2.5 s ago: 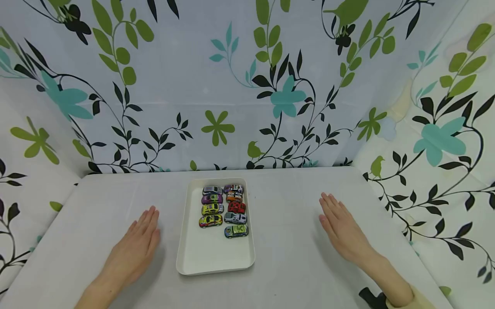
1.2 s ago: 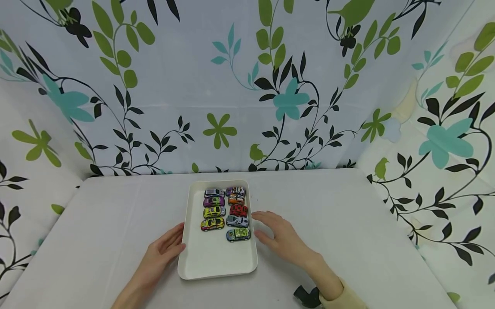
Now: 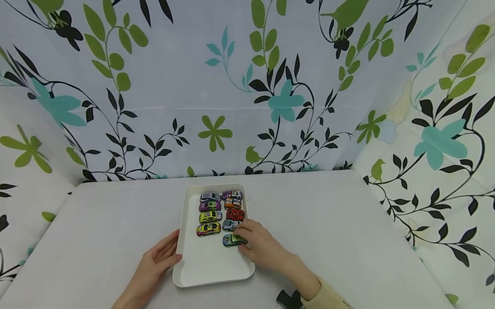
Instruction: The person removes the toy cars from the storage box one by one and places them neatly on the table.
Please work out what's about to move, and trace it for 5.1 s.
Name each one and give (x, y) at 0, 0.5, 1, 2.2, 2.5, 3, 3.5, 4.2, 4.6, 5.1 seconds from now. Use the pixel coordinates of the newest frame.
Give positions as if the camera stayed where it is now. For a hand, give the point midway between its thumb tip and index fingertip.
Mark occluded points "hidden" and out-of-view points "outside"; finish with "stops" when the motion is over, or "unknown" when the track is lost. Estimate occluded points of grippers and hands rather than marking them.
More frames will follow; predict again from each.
green and blue toy car: (234, 240) (234, 243) (233, 245) (256, 216) (262, 212) (270, 212) (272, 213) (271, 211) (270, 204) (271, 202)
right hand: (232, 240) (233, 243) (232, 244) (253, 217) (260, 212) (268, 211) (269, 212) (269, 210) (268, 203) (269, 200)

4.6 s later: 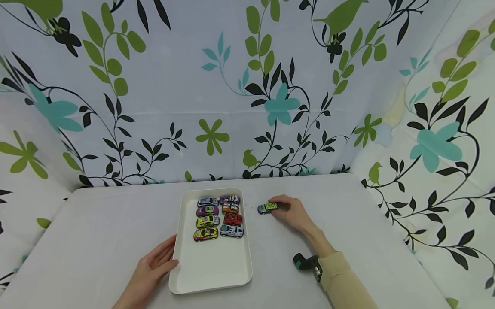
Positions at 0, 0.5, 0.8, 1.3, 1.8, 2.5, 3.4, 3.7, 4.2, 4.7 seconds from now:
right hand: (266, 206) (267, 203) (268, 203) (268, 200) (261, 193) (241, 210) (227, 231) (228, 232) stops

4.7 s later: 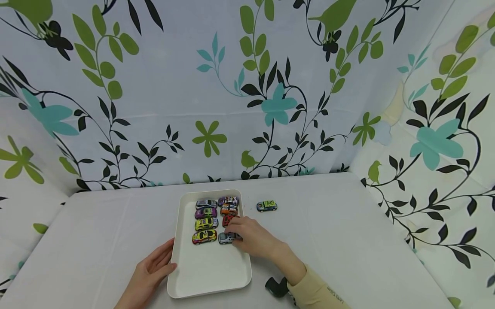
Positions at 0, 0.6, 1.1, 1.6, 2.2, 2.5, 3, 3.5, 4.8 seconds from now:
pale blue and white toy car: (230, 238) (228, 237) (228, 234) (239, 225) (248, 222) (254, 220) (263, 219) (270, 220) (269, 217)
right hand: (224, 237) (223, 236) (225, 233) (234, 225) (247, 222) (251, 220) (259, 218) (266, 218) (270, 216)

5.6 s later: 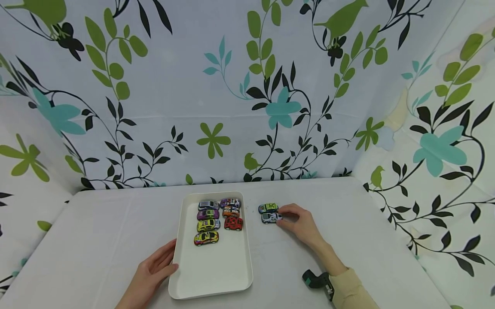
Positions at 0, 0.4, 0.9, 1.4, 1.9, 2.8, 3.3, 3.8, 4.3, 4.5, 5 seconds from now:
right hand: (273, 217) (274, 212) (261, 213) (243, 217) (230, 222) (227, 226) stops

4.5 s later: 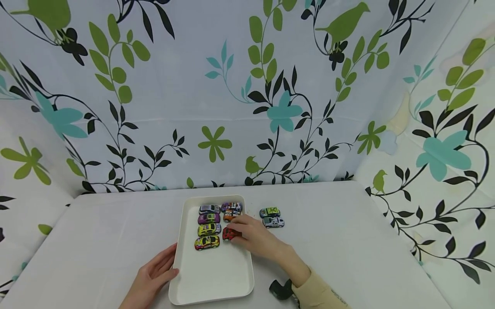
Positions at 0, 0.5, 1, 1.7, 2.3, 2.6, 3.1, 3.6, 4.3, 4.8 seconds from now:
red toy car: (232, 233) (234, 233) (238, 231) (248, 230) (258, 230) (265, 230) (273, 233) stops
right hand: (225, 233) (228, 233) (231, 231) (241, 230) (252, 229) (259, 230) (267, 232) stops

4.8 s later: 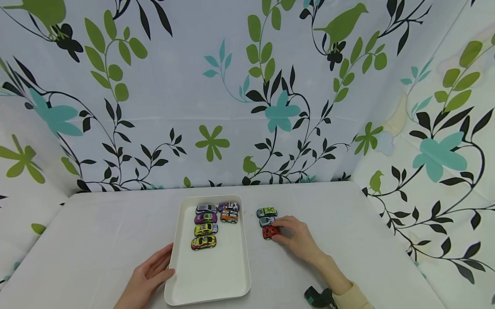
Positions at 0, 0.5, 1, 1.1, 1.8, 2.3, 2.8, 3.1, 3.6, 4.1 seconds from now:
right hand: (268, 232) (267, 231) (261, 220) (258, 218) (234, 212) (222, 215) stops

